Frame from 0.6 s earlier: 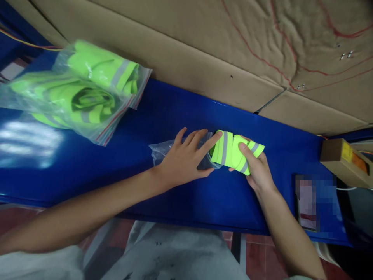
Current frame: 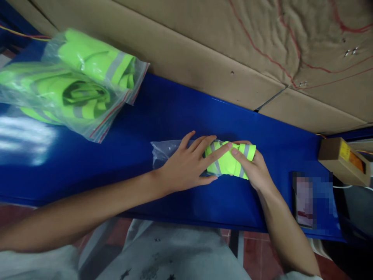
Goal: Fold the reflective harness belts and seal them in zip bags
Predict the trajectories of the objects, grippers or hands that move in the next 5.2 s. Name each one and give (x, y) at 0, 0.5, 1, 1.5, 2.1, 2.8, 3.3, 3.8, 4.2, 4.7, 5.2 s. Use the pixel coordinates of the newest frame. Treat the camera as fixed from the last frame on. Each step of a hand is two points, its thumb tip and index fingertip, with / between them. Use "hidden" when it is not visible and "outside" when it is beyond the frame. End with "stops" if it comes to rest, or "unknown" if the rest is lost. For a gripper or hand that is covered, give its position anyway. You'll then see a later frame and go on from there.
neon reflective harness belt: (230, 159) (217, 166) (204, 180) (191, 190) (195, 171) (206, 165) (207, 168) (208, 178) (207, 184) (209, 189) (211, 192)
clear zip bag: (185, 158) (174, 178) (184, 191) (191, 189) (200, 166) (208, 161) (209, 164) (208, 174) (208, 180) (210, 186) (211, 190)
left hand: (215, 172)/(229, 144) (208, 166)/(207, 142) (221, 172)/(213, 166) (222, 171)/(218, 163) (216, 152)/(208, 142) (209, 129)/(197, 134) (211, 134)/(205, 135) (214, 144)/(208, 145) (216, 151)/(211, 152) (222, 160)/(216, 160) (223, 166)/(219, 165)
right hand: (233, 150)/(232, 146) (227, 159)/(223, 156) (217, 168)/(211, 167) (214, 174)/(211, 173) (218, 170)/(224, 147) (237, 163)/(239, 165) (235, 159)/(236, 162) (232, 163)/(234, 167) (229, 166)/(227, 166) (228, 167)/(228, 169) (223, 168)/(225, 172)

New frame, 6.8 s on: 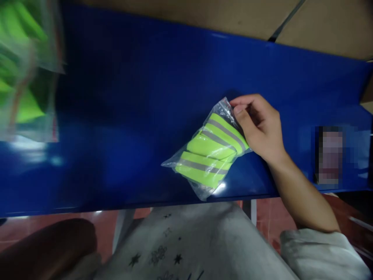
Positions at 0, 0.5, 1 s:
right hand: (235, 108)/(230, 107) (236, 110)/(229, 109) (234, 115)/(224, 116)

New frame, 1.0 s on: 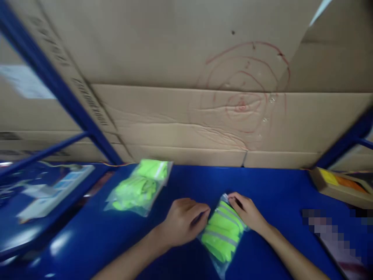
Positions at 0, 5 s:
neon reflective harness belt: (223, 231) (226, 201)
clear zip bag: (223, 233) (226, 202)

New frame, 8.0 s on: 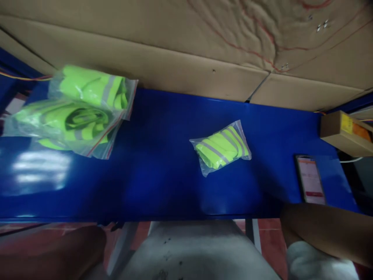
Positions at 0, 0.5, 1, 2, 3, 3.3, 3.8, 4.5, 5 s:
neon reflective harness belt: (221, 148) (221, 148) (225, 140) (245, 126) stops
clear zip bag: (221, 148) (221, 148) (225, 141) (246, 127) stops
neon reflective harness belt: (65, 121) (65, 121) (84, 128) (179, 143) (174, 139) (172, 138) (174, 138) (177, 141) (180, 141)
clear zip bag: (67, 124) (67, 124) (91, 133) (184, 147) (178, 143) (176, 142) (177, 142) (180, 145) (182, 147)

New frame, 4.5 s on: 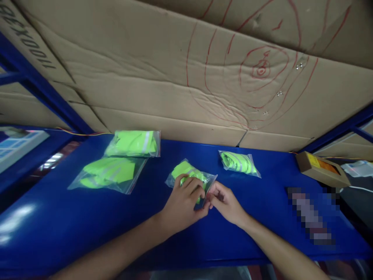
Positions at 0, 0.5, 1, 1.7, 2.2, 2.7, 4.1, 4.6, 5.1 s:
neon reflective harness belt: (238, 163) (238, 163) (238, 163) (238, 163) (238, 163) (238, 163) (238, 163) (236, 164) (214, 178)
clear zip bag: (240, 164) (240, 164) (240, 164) (240, 164) (240, 164) (240, 164) (240, 164) (240, 164) (217, 182)
neon reflective harness belt: (189, 177) (192, 176) (195, 179) (205, 190) (208, 190) (209, 190) (199, 157) stops
clear zip bag: (192, 180) (195, 180) (198, 182) (209, 191) (211, 190) (212, 191) (188, 145) stops
left hand: (207, 198)/(203, 200) (206, 200)/(201, 202) (195, 186)/(194, 193) (201, 205)/(206, 173) (202, 202)/(209, 179) (201, 201)/(211, 180) (203, 192)/(206, 181) (185, 170)/(180, 166) (223, 213)/(218, 210)
right hand: (207, 193)/(211, 198) (209, 199)/(209, 202) (211, 195)/(217, 199) (211, 194)/(212, 191) (213, 196)/(215, 186) (212, 196)/(211, 184) (256, 157)/(258, 155) (257, 160)/(252, 152) (228, 196)/(228, 193)

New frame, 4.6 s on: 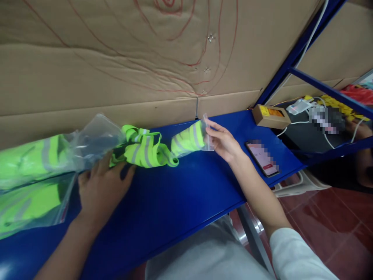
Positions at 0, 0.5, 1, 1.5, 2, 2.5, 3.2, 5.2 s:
neon reflective harness belt: (189, 140) (163, 164) (167, 162) (168, 156) (171, 158) (165, 165) (160, 165) (175, 140)
clear zip bag: (192, 138) (167, 168) (166, 168) (168, 161) (171, 163) (167, 169) (163, 165) (147, 147)
left hand: (133, 166)/(128, 165) (181, 194)/(176, 194) (172, 194)/(169, 196) (170, 186)/(169, 194) (158, 182)/(157, 187) (160, 189)/(160, 193) (148, 176)/(139, 155) (139, 171)/(118, 150)
right hand: (204, 130)/(202, 122) (174, 179)/(175, 176) (168, 195)/(164, 188) (162, 192)/(173, 180) (174, 178)/(177, 180) (177, 167)/(179, 164) (179, 159)/(191, 149) (183, 152)/(184, 147)

